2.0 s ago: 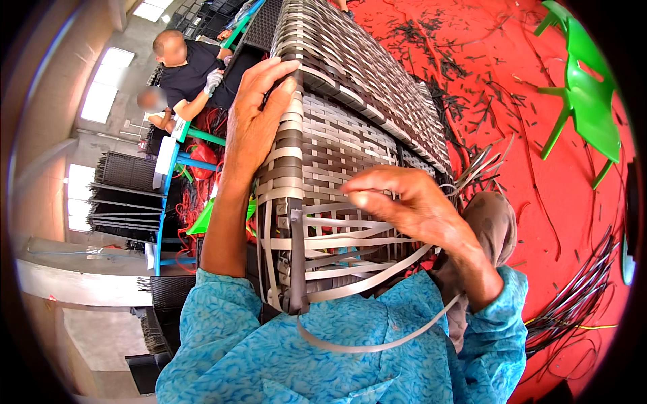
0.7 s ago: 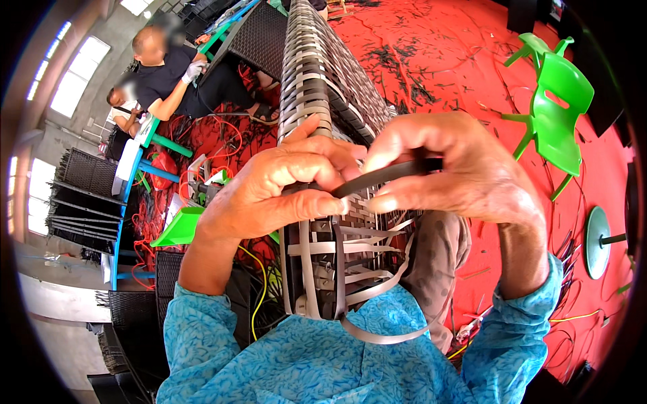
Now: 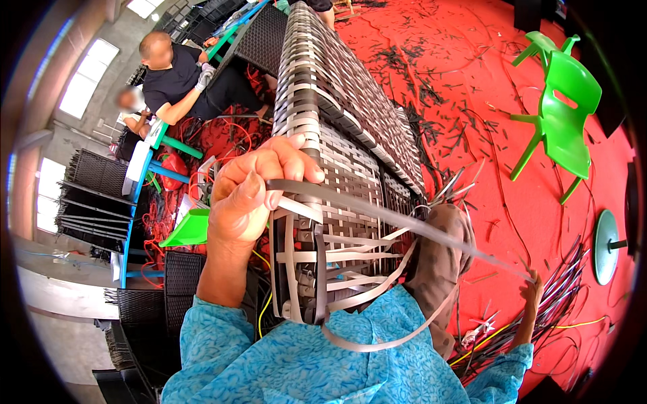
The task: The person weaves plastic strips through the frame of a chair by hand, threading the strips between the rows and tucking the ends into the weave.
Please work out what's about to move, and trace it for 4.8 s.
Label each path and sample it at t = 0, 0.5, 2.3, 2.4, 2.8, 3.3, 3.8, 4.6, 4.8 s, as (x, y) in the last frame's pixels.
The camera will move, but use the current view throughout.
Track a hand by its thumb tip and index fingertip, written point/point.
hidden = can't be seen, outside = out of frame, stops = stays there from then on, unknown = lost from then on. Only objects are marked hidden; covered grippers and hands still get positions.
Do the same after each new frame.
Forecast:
woven wicker chair frame: (339, 162) (347, 163) (294, 158) (292, 158) (279, 157) (275, 156) (291, 157) (293, 162) (293, 164)
long gray-brown plastic strip: (399, 219) (415, 162) (338, 269) (333, 288) (457, 278) (307, 227) (476, 298) (346, 222) (341, 225)
left hand: (251, 177)/(271, 201) (237, 179)/(261, 203) (211, 226)/(251, 227) (207, 233)/(248, 231) (235, 232)/(253, 208) (262, 224)/(289, 217) (274, 228)/(271, 215) (301, 246)/(286, 221) (291, 232)/(283, 226)
right hand: (533, 269)/(531, 270) (508, 274)/(512, 268) (557, 308)/(555, 308) (562, 297)/(560, 297) (489, 186)/(491, 188) (352, 235)/(349, 217) (443, 172)/(446, 177) (385, 207)/(400, 221) (375, 220)/(387, 220)

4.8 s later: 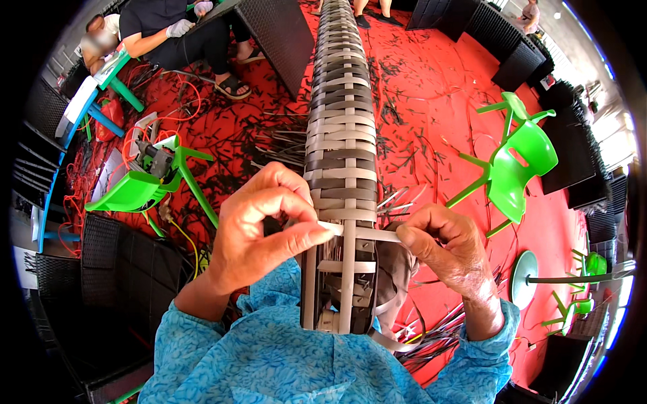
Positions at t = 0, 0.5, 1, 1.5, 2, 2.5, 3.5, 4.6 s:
woven wicker chair frame: (342, 162) (354, 164) (342, 161) (351, 161) (352, 164) (349, 168) (364, 169) (386, 167)
long gray-brown plastic strip: (374, 234) (351, 236) (362, 210) (362, 192) (375, 225) (389, 236) (408, 239) (418, 230)
left hand: (324, 235)/(310, 226) (292, 216)/(296, 224) (316, 207)/(329, 220) (349, 246)/(364, 246) (371, 256)/(368, 260) (374, 249)/(370, 256) (391, 245)/(388, 222) (406, 244)/(406, 227)
right hand: (401, 234)/(405, 234) (402, 214)/(397, 194) (366, 211)/(372, 216) (360, 186)/(369, 185) (384, 224)/(379, 212) (413, 226)/(396, 206) (412, 257)/(411, 225) (434, 240)/(429, 223)

